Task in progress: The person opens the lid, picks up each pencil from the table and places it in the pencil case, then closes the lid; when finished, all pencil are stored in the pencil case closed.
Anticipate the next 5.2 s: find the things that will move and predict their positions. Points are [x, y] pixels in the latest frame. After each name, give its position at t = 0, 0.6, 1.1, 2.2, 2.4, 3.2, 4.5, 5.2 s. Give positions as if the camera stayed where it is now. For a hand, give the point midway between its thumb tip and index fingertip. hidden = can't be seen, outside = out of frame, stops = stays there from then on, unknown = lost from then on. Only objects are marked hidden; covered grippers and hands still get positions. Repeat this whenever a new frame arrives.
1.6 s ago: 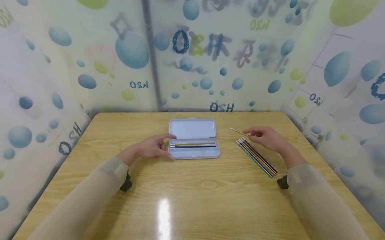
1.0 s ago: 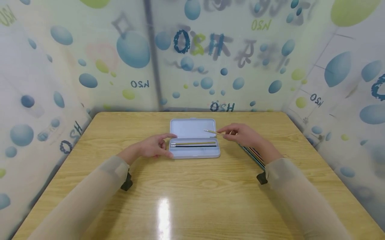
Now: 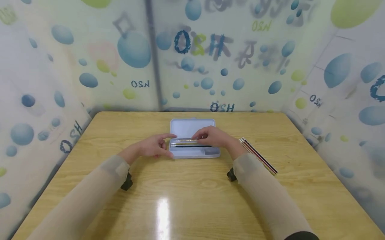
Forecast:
dark navy pencil: [260, 155] [260, 155] [260, 155] [260, 155] [260, 155] [261, 155] [263, 152] [262, 142]
right hand: [192, 141] [188, 143] [186, 144] [235, 142] [244, 143] [252, 147] [252, 146] [255, 140]

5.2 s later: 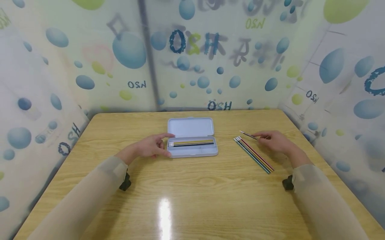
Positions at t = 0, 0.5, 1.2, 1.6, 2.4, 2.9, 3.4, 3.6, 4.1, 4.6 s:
dark navy pencil: [259, 139] [250, 134] [223, 134] [208, 136] [192, 141] stops
right hand: [252, 138] [242, 134] [216, 135] [202, 138] [188, 142] [184, 143] [200, 140] [214, 139] [243, 142] [247, 145]

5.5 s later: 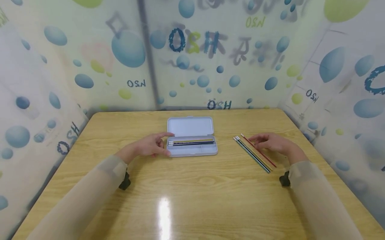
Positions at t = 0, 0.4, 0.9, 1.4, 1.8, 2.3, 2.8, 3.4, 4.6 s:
red pencil: [259, 151] [259, 148] [259, 147] [257, 140] [243, 135] [221, 133] [203, 134] [190, 141] [191, 143]
right hand: [249, 144] [248, 143] [249, 142] [248, 138] [235, 135] [216, 134] [197, 136] [188, 142] [205, 139]

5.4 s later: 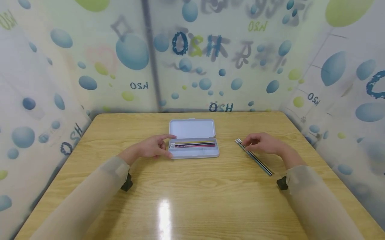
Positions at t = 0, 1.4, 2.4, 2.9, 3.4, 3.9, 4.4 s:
yellow pencil: [256, 156] [258, 152] [256, 144] [242, 136] [225, 134] [208, 135] [197, 137]
right hand: [241, 147] [247, 146] [248, 141] [235, 133] [220, 134] [204, 136] [192, 139]

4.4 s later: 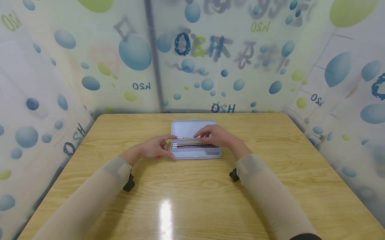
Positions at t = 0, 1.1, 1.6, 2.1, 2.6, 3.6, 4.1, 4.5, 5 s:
dark green pencil: [257, 159] [257, 159] [257, 159] [257, 159] [257, 159] [259, 155] [258, 153] [258, 151] [259, 148]
right hand: [194, 139] [194, 142] [219, 141] [244, 147] [247, 150] [249, 148] [248, 149] [249, 148] [250, 145]

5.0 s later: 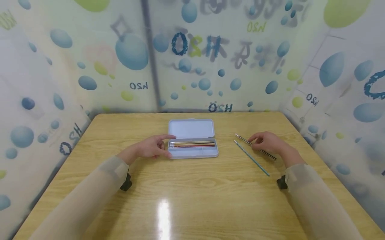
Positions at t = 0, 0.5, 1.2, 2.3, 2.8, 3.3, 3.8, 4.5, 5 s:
dark green pencil: [256, 147] [241, 137] [210, 137] [192, 143] stops
right hand: [247, 144] [237, 137] [208, 138] [188, 142] [191, 142] [210, 143] [235, 149] [242, 152] [242, 151]

